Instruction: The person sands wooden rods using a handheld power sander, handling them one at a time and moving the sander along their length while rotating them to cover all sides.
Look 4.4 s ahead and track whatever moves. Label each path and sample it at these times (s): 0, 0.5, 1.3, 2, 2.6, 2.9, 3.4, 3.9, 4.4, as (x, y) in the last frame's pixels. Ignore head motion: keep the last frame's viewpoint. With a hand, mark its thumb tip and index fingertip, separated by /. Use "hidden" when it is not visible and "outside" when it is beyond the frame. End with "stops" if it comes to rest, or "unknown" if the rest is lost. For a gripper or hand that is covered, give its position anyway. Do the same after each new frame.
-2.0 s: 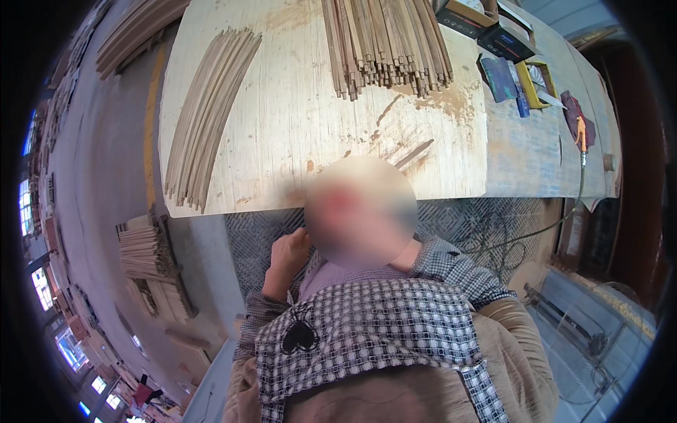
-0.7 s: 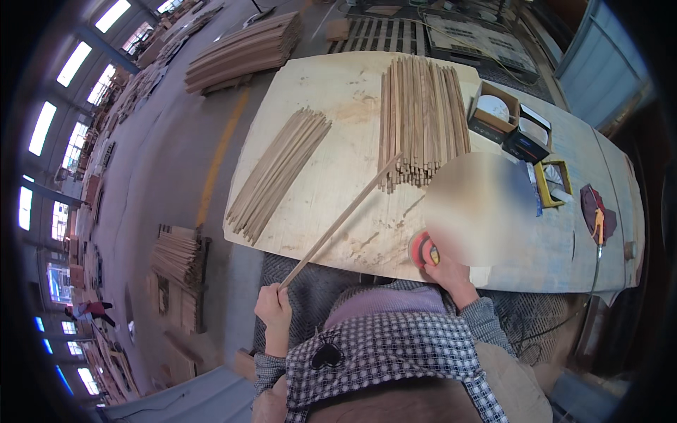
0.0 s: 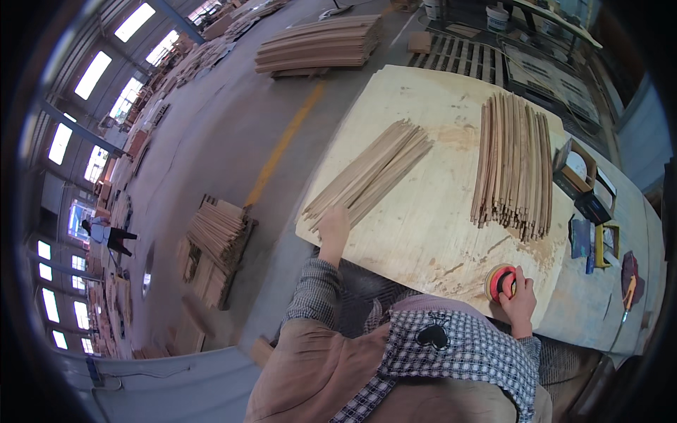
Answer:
round red and black hand sander: (502, 282) (502, 282) (503, 282) (503, 281) (503, 284) (505, 278) (468, 269) (513, 259) (444, 288)
thin curved wooden rod: hidden hidden (470, 161) (460, 170) (434, 287) (451, 280) (450, 273) (450, 271) (423, 286)
left hand: (345, 212)/(343, 213) (423, 205)/(421, 197) (456, 209)/(456, 196) (458, 233)/(456, 229) (393, 312)/(381, 313) (405, 294)/(393, 294) (415, 283)/(403, 283) (410, 281)/(399, 278) (393, 296)/(385, 297)
right hand: (506, 296)/(520, 267) (500, 296)/(518, 271) (498, 296)/(514, 271) (499, 295)/(518, 267) (509, 295)/(521, 259) (514, 287)/(526, 255) (474, 281)/(476, 246) (511, 267)/(523, 237) (447, 298)/(444, 275)

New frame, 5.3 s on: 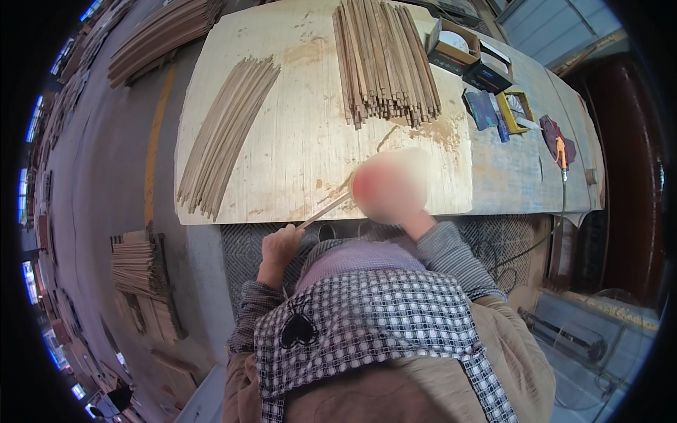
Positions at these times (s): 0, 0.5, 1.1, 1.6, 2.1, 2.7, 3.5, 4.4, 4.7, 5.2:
round red and black hand sander: (372, 186) (375, 179) (335, 204) (408, 160) (408, 163) (390, 174) (408, 155) (398, 161) (399, 158) (340, 198)
thin curved wooden rod: (351, 195) (352, 194) (358, 190) (364, 187) (361, 192) (352, 189) (354, 188) (363, 181) (362, 187) (359, 189)
left hand: (301, 231)/(291, 236) (307, 229)/(296, 235) (311, 232)/(305, 236) (310, 233)/(302, 238) (322, 231)/(318, 231) (326, 216)/(317, 219) (325, 220)/(320, 223) (305, 231)/(296, 238) stops
right hand: (374, 189)/(372, 167) (383, 193)/(377, 165) (336, 213)/(328, 194) (411, 161)/(406, 144) (406, 163)/(406, 145) (397, 178)/(389, 145) (404, 164)/(409, 131) (403, 162)/(397, 147) (401, 152)/(399, 146) (339, 209)/(331, 189)

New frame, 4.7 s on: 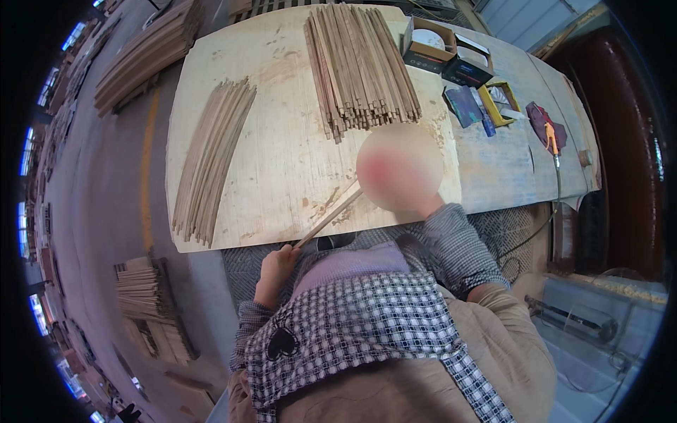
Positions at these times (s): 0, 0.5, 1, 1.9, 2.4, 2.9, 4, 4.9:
round red and black hand sander: (381, 169) (327, 214) (380, 174) (323, 218) (363, 189) (377, 178) (334, 206) (328, 217)
left hand: (297, 250)/(288, 257) (298, 248)/(290, 255) (292, 248)/(285, 254) (293, 251)/(285, 254) (297, 250)/(287, 255) (296, 252)/(288, 256) (304, 248)/(295, 253) (307, 243)/(300, 247)
right hand: (382, 164)/(379, 157) (327, 226)/(318, 206) (377, 179)/(381, 155) (327, 230)/(314, 212) (364, 199)/(356, 180) (376, 190)/(372, 170) (332, 212)/(325, 194) (330, 224)/(324, 210)

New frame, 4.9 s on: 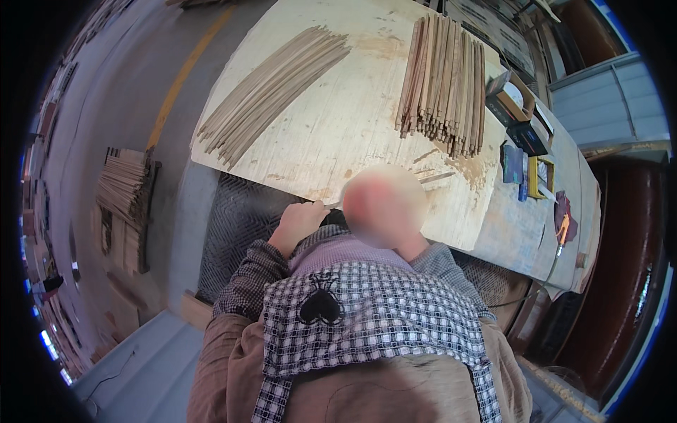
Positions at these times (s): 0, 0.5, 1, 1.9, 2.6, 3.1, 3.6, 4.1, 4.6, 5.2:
round red and black hand sander: (366, 198) (378, 196) (375, 199) (389, 198) (417, 187) (366, 200) (433, 185) (441, 184) (367, 203) (382, 202)
right hand: (365, 205)/(366, 190) (376, 206)/(372, 188) (382, 212)/(381, 181) (389, 209)/(390, 184) (418, 199)/(428, 169) (359, 209)/(355, 189) (434, 194)/(444, 167) (440, 189)/(447, 167) (369, 214)/(364, 194) (383, 210)/(380, 180)

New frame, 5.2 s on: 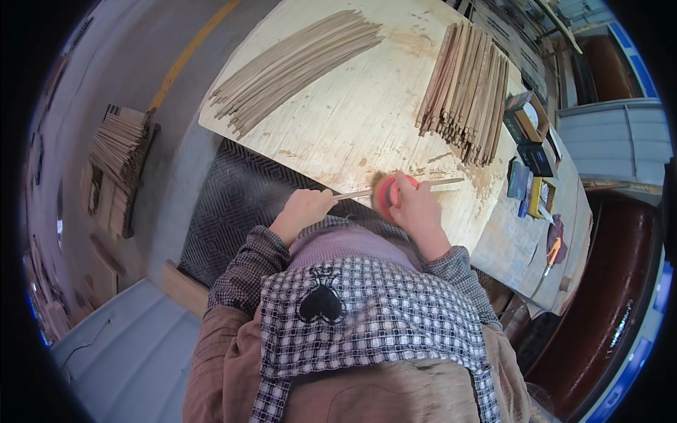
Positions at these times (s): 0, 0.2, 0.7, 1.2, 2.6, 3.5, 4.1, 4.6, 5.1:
round red and black hand sander: (392, 196) (384, 189) (435, 184) (418, 188) (388, 186) (390, 188) (429, 184) stops
left hand: (334, 203)/(322, 202) (334, 203)/(322, 202) (327, 207)/(315, 205) (325, 204)/(313, 204) (331, 203)/(317, 203) (324, 205)/(314, 206) (319, 205)/(307, 206) (330, 202)/(315, 205) (347, 201)/(336, 200)
right hand: (392, 204)/(394, 174) (385, 194)/(386, 173) (433, 181)/(441, 168) (412, 200)/(420, 181) (387, 199)/(394, 173) (387, 196)/(394, 178) (426, 198)/(439, 177) (417, 194)/(432, 170) (428, 198)/(441, 168)

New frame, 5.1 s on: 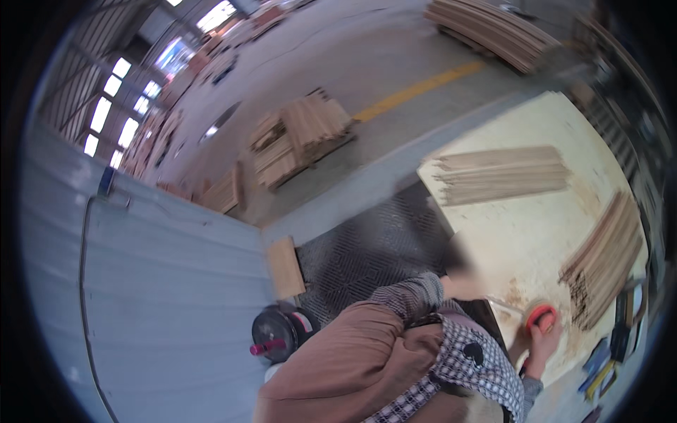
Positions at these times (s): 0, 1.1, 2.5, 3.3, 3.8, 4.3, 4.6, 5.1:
round red and black hand sander: (541, 317) (543, 314) (548, 310) (523, 308) (539, 311) (510, 300) (552, 317) (547, 317)
left hand: (483, 298)/(475, 292) (478, 296)/(476, 295) (462, 284)/(452, 279) (469, 290)/(460, 285) stops
right hand: (534, 329)/(556, 310) (540, 322)/(562, 303) (540, 318)/(546, 310) (514, 312)/(529, 295) (533, 318)/(545, 306) (501, 309)/(514, 292) (540, 328)/(558, 311) (546, 324)/(560, 313)

